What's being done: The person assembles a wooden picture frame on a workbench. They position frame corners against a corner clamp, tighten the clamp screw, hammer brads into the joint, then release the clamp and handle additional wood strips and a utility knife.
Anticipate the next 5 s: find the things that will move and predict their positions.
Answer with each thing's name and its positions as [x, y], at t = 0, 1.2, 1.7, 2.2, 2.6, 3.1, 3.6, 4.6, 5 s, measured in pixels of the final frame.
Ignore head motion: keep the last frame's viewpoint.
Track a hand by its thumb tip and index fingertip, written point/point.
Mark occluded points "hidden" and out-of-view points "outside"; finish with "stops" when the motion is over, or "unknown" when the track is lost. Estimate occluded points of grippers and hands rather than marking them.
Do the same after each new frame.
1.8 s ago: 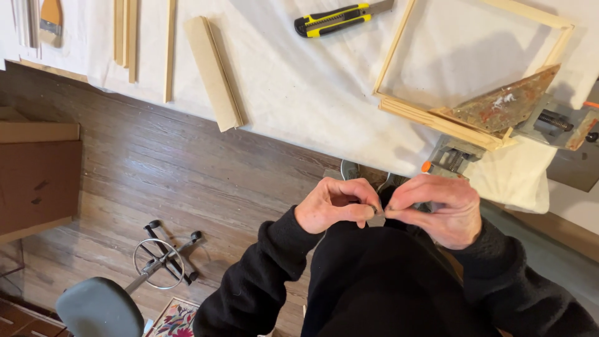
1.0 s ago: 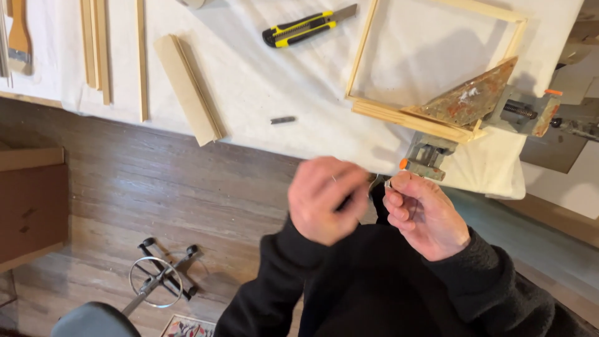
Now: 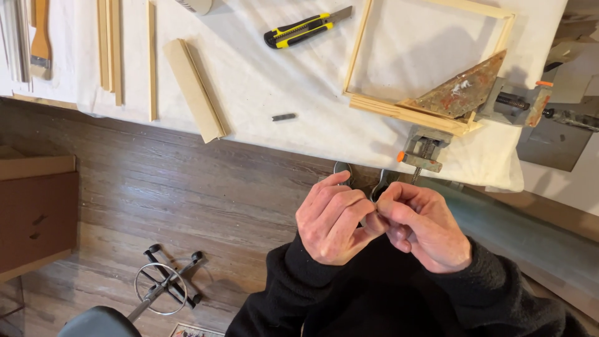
wooden-handled hammer: hidden hidden hidden hidden [559, 81] [542, 89] [536, 91] [548, 98] [538, 173]
tiny brad nail: [376, 210] [434, 242] hidden hidden hidden hidden hidden hidden hidden
left hand: [376, 204]/[369, 203] [429, 244]/[429, 235] [518, 172]/[530, 160] [506, 146]/[517, 135] [507, 143]/[511, 133] [505, 138]/[507, 130] [507, 135]/[510, 128] [508, 140]/[512, 131] [499, 141]/[507, 133]
right hand: [389, 206]/[391, 215] [444, 250]/[442, 238] outside outside [531, 132]/[561, 135] [516, 130]/[543, 130] [513, 130]/[536, 128] [531, 133]/[545, 128] [556, 230]/[571, 196]

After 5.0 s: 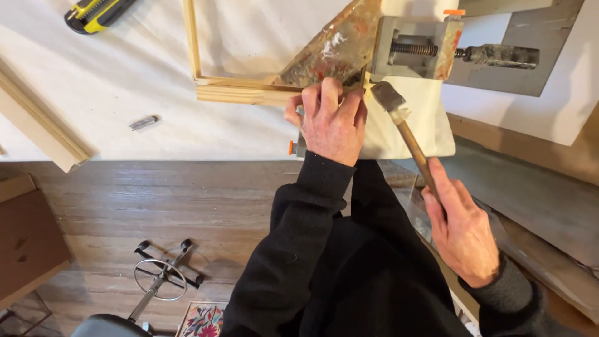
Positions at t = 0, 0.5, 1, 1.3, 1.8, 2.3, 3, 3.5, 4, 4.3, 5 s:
wooden-handled hammer: [407, 136] [403, 138] [410, 141] [420, 137] [431, 141] [416, 161] [392, 145] [439, 144] [396, 133] [394, 135] [571, 13]
left hand: [362, 105]/[362, 95] [359, 102]/[355, 95] [359, 102]/[354, 99] [353, 115]/[336, 68] [334, 104]/[325, 62] [331, 105]/[317, 64] [334, 117]/[329, 83] [331, 117]/[326, 84] [332, 115]/[325, 81] [330, 114]/[325, 81] [331, 199]/[289, 173]
right hand: [429, 200]/[439, 159] [420, 201]/[427, 161] [426, 200]/[432, 160] [434, 206]/[449, 164] [442, 217]/[455, 188] [429, 233]/[441, 206] [413, 209]/[422, 192] [423, 212]/[431, 194] [418, 202]/[427, 184] [417, 199]/[426, 180] [579, 103]/[596, 78]

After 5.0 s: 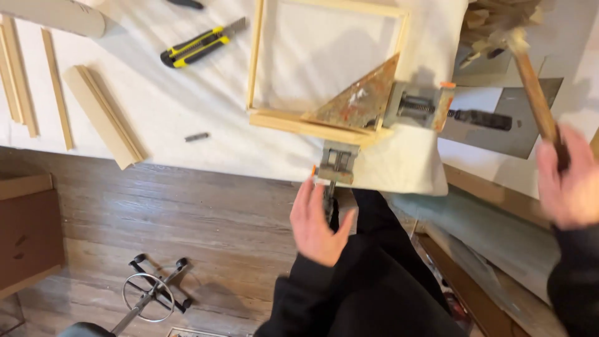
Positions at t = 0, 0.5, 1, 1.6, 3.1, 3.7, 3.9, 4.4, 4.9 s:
light wooden picture frame: [328, 64] [328, 64] [328, 64] [328, 64] [328, 64] [304, 73] [305, 70] [323, 22] [311, 46]
paint-stained triangular block: [363, 98] [363, 98] [363, 98] [363, 98] [343, 111] [300, 70] stops
black clamp screw handle: [484, 119] [484, 119] [481, 137] [470, 126] [479, 74] stops
black clamp screw handle: [331, 211] [326, 226] [337, 218] [317, 228] hidden [320, 189] stops
left hand: [351, 209]/[321, 182] [337, 217]/[323, 216] [343, 219]/[336, 224] [318, 229]/[321, 224] [339, 145]/[297, 100] [273, 105]/[228, 69] [237, 99]/[218, 86] [210, 4]/outside outside
right hand: [543, 146]/[553, 129] [476, 92]/[470, 102] [471, 140]/[478, 135] [479, 134]/[473, 145] [456, 106]/[462, 92] [377, 35]/[385, 12] [380, 24]/[378, 15] [423, 53]/[443, 36] [217, 134]/[230, 112]

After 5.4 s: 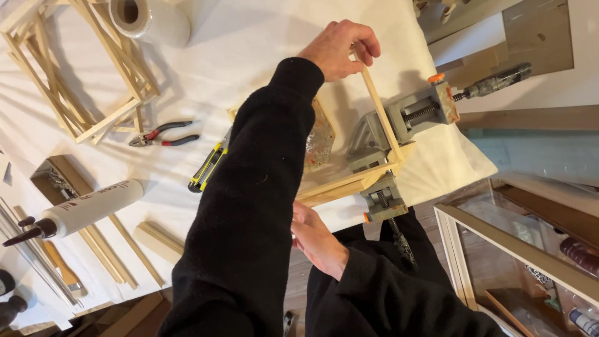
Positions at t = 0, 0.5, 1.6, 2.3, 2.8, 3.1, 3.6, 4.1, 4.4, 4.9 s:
light wooden picture frame: [323, 131] [318, 123] [308, 119] [312, 120] [311, 122] [309, 122] [311, 119] stops
paint-stained triangular block: [320, 139] [320, 139] [349, 139] [357, 143] [361, 144] [360, 144] [361, 142] [360, 143] [361, 138] [363, 130]
thick wooden spacer strip: [344, 188] [344, 188] [344, 188] [339, 187] [342, 189] [340, 187] [340, 185] [346, 185] [350, 180] [359, 178]
left hand: [362, 64]/[371, 57] [301, 131]/[296, 114] [332, 160]/[331, 145] [319, 205]/[317, 172] [313, 203]/[317, 176] [313, 203]/[317, 175] [317, 198]/[327, 184] [353, 194]/[366, 174] [365, 187]/[373, 171] [373, 178]/[376, 172]
right hand: [280, 221]/[275, 199] [378, 160]/[374, 151] [365, 83]/[362, 63] [393, 155]/[351, 102] [386, 151]/[340, 109] [386, 153]/[334, 104] [386, 153]/[334, 96] [386, 151]/[338, 97] [386, 151]/[348, 98] [401, 266]/[415, 250]

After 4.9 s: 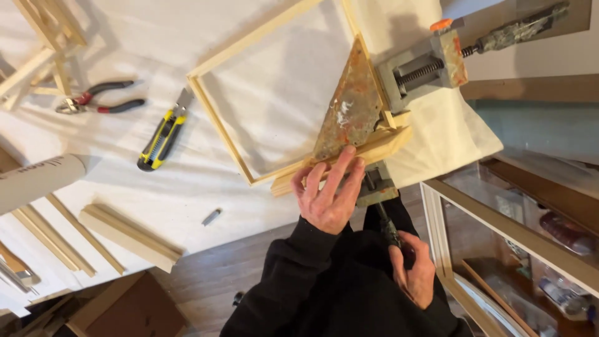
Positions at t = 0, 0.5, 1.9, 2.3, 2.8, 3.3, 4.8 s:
light wooden picture frame: [288, 86] [288, 86] [288, 86] [270, 94] [270, 95] [281, 96] [281, 96]
thick wooden spacer strip: [342, 161] [340, 161] [322, 172] [321, 170] [322, 169] stops
black clamp screw handle: [524, 28] [524, 28] [524, 28] [524, 28] [524, 28] [524, 28] [488, 30]
left hand: [356, 164]/[359, 158] [355, 166]/[358, 160] [373, 175]/[376, 140] [376, 152]/[376, 116] [376, 150]/[383, 111] stops
right hand: [390, 248]/[405, 231] [399, 239]/[391, 233] [402, 25]/outside outside outside [493, 47]/outside [482, 19]/[475, 26]

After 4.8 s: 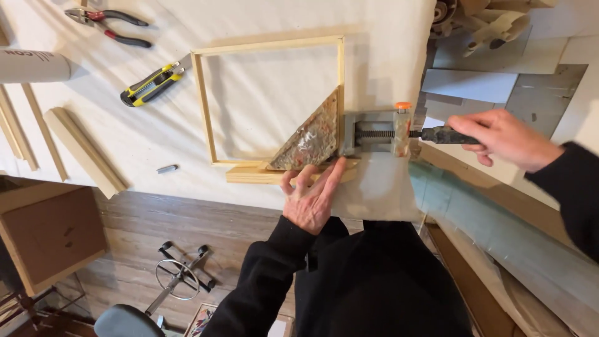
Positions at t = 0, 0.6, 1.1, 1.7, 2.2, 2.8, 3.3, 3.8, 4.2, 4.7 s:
thick wooden spacer strip: [285, 175] [285, 175] [288, 178] [295, 171] [300, 172] [288, 176] stops
black clamp screw handle: [454, 136] [437, 138] [459, 137] [459, 137] [459, 137] hidden hidden hidden hidden hidden
black clamp screw handle: hidden hidden [307, 256] [311, 250] [323, 264] [323, 264] [323, 264] [323, 264] hidden hidden
left hand: [326, 184]/[341, 158] [325, 183]/[337, 158] [306, 184]/[312, 171] [302, 183]/[314, 168] [301, 188]/[314, 173] [256, 160]/[277, 150] stops
right hand: [454, 125]/[451, 127] [433, 145]/[441, 129] [320, 245]/[305, 241] [307, 237]/[327, 244] [296, 217]/[345, 210] [300, 195]/[340, 183] [301, 196]/[333, 184] [300, 195]/[336, 184] [330, 183]/[356, 172] [352, 175]/[365, 178]

